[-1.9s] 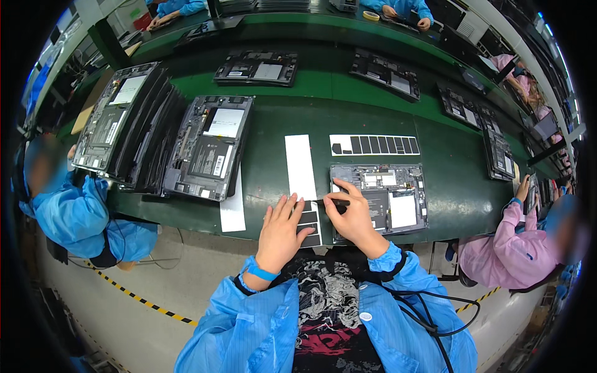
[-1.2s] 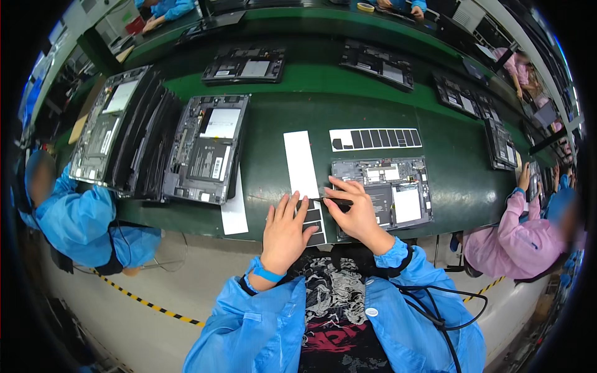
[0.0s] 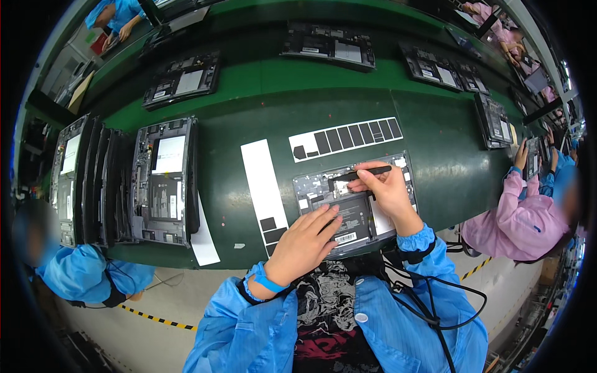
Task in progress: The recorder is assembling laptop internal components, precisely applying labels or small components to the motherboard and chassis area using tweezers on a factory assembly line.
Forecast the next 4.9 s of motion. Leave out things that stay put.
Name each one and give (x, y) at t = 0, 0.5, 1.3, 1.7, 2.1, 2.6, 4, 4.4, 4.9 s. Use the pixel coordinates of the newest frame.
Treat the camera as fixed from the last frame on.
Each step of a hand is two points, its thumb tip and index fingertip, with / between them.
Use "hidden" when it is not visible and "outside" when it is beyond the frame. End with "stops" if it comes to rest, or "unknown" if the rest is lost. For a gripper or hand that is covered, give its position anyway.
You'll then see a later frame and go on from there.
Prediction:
black tweezers: (366, 173) (364, 173) (303, 213) (305, 212) (300, 215) (416, 170) (405, 165) (415, 148) (433, 166)
open laptop chassis: (354, 203) (354, 203) (354, 203) (354, 203) (354, 203) (354, 203) (354, 203) (354, 203) (383, 178)
white backing strip with a few black stickers: (265, 196) (265, 196) (265, 196) (265, 196) (263, 206) (271, 226) stops
small black sticker: hidden hidden (273, 223) (273, 223) (278, 221) (389, 175) (384, 174) hidden hidden
left hand: (334, 244)/(341, 219) (343, 233)/(343, 202) (281, 238)/(266, 216) unknown
right hand: (360, 171)/(355, 167) (359, 172)/(353, 168) (294, 215)/(295, 209) (294, 215)/(294, 207) (290, 217)/(289, 209) (412, 169)/(406, 166) (404, 163)/(399, 161) (424, 150)/(414, 144) (427, 183)/(429, 168)

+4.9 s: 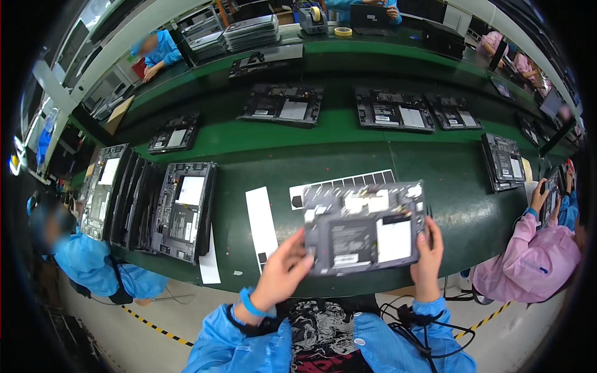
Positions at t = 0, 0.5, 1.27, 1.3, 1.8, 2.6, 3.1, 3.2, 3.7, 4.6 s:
black tweezers: (429, 216) hidden hidden hidden hidden (347, 185) (344, 189) (343, 188) (345, 187) (339, 187)
open laptop chassis: (364, 228) (395, 197) (298, 154) (293, 152) (228, 127) stops
open laptop chassis: (281, 104) (275, 105) (236, 138) (242, 142) (354, 245) (347, 244) stops
left hand: (313, 257)/(303, 229) (279, 116)/(275, 117) (235, 141)/(238, 139) (234, 157)/(235, 151) (346, 328)/(348, 321) (320, 215)/(311, 189) stops
right hand: (422, 233)/(426, 218) (444, 229)/(452, 218) (315, 106)/(302, 108) (321, 113)/(306, 116) (400, 255)/(413, 230) (335, 184)/(337, 184) (336, 189)/(337, 187) (335, 189)/(337, 187) (335, 187)/(335, 183) (331, 187)/(332, 182)

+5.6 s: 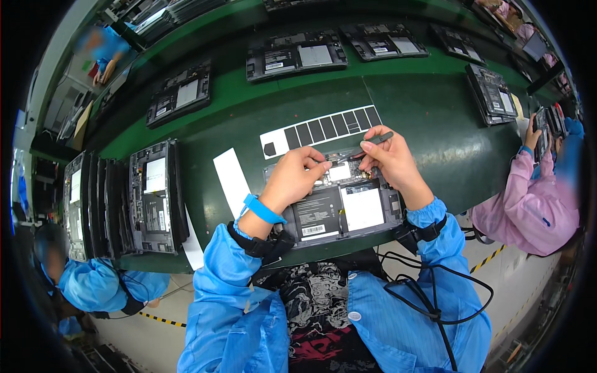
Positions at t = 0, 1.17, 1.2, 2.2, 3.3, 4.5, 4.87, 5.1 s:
black tweezers: (371, 145) (370, 148) (370, 148) (378, 142) (260, 210) (342, 172) stops
small black sticker: hidden hidden hidden hidden (243, 222) (303, 178) (306, 181) (306, 176)
left hand: (328, 164)/(320, 164) (328, 160)/(320, 165) (328, 160)/(320, 165) (329, 159)/(308, 177) (259, 242)/(236, 221) (270, 239)/(256, 217) (310, 234)/(306, 204) (309, 234)/(305, 205)
right hand: (364, 143)/(366, 138) (357, 148)/(359, 149) (357, 148)/(359, 149) (365, 139)/(365, 140) (250, 213)/(255, 209) (332, 169)/(328, 162) stops

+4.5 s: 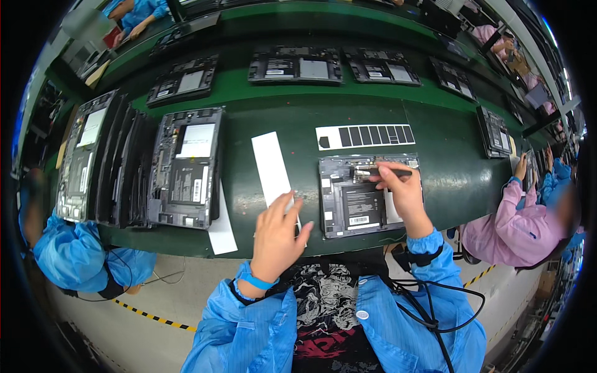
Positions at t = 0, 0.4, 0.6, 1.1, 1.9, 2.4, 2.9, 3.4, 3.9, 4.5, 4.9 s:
black tweezers: (386, 173) (381, 172) (382, 171) (356, 182) (307, 203) (300, 197) (428, 174) (420, 167) stops
small black sticker: hidden hidden hidden hidden (283, 209) (282, 208) (398, 174) (393, 174) (392, 176) (394, 174) (394, 169)
left hand: (310, 227)/(301, 203) (348, 225)/(349, 197) (347, 226)/(348, 198) (365, 217)/(359, 184) (288, 228)/(270, 195) (293, 226)/(269, 191) (367, 222)/(368, 197) (401, 218)/(407, 192) (404, 218)/(404, 201) (403, 215)/(404, 192) (403, 214)/(405, 189)

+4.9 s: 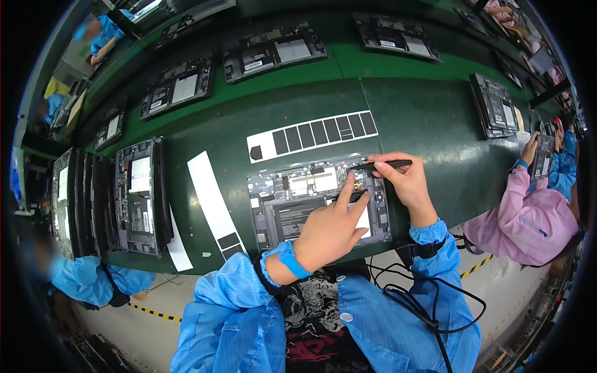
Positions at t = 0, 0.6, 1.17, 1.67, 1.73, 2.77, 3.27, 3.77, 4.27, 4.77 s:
black tweezers: (384, 164) (408, 173) hidden hidden hidden hidden hidden hidden (402, 193) (338, 116)
open laptop chassis: (319, 207) (319, 207) (379, 143) (380, 150) (348, 142) (116, 127) stops
open laptop chassis: (176, 87) (176, 87) (170, 90) (192, 61) (174, 60) (139, 206) (129, 204) stops
open laptop chassis: (274, 51) (274, 51) (274, 51) (274, 51) (274, 51) (274, 51) (220, 67) (283, 96) (321, 205) (319, 201)
left hand: (362, 229)/(365, 198) (284, 230)/(264, 204) (194, 85)/(194, 90) (201, 57)/(202, 61) (172, 68)/(175, 68) (126, 228)/(118, 216) (143, 258)/(134, 250) (204, 255)/(199, 245) (291, 237)/(260, 203) (295, 162)/(282, 135)
right hand: (378, 164)/(373, 158) (403, 185)/(400, 170) (438, 174)/(439, 157) (440, 179)/(445, 164) (423, 159)/(428, 143) (211, 61)/(216, 51) (270, 55)/(281, 42) (366, 96)/(371, 74) (388, 203)/(390, 187) (328, 111)/(321, 116)

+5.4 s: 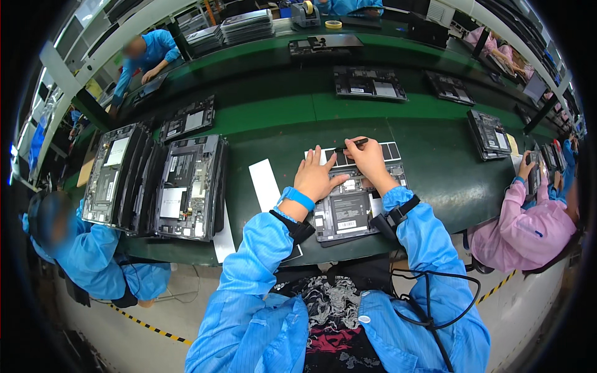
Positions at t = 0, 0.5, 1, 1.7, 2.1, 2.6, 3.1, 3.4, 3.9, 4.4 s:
black tweezers: (353, 145) (352, 146) (383, 142) (393, 169) (395, 169) (389, 171) (388, 172) (400, 167) (383, 213) (316, 217)
white backing strip with a few black stickers: (269, 194) (269, 194) (269, 194) (269, 194) (269, 194) (269, 194) (269, 194) (269, 194) (269, 194) (273, 207)
thin black adhesive strip: hidden hidden (359, 144) (368, 173) (368, 173) (367, 174) (366, 174) (363, 173) hidden hidden
left hand: (346, 178)/(333, 154) (347, 178)/(334, 154) (342, 175)/(332, 157) (359, 177)/(349, 180) (358, 175)/(351, 180) (359, 173)/(349, 179) (359, 173)/(347, 177) (357, 178)/(338, 178) (285, 242)/(276, 233) (294, 250)/(286, 225)
right hand: (346, 141)/(347, 144) (346, 142)/(346, 144) (374, 137)/(371, 139) (388, 166)/(384, 167) (387, 167)/(383, 168) (384, 168)/(380, 170) (383, 169)/(379, 171) (392, 162)/(387, 163) (369, 209)/(366, 209) (309, 217)/(311, 215)

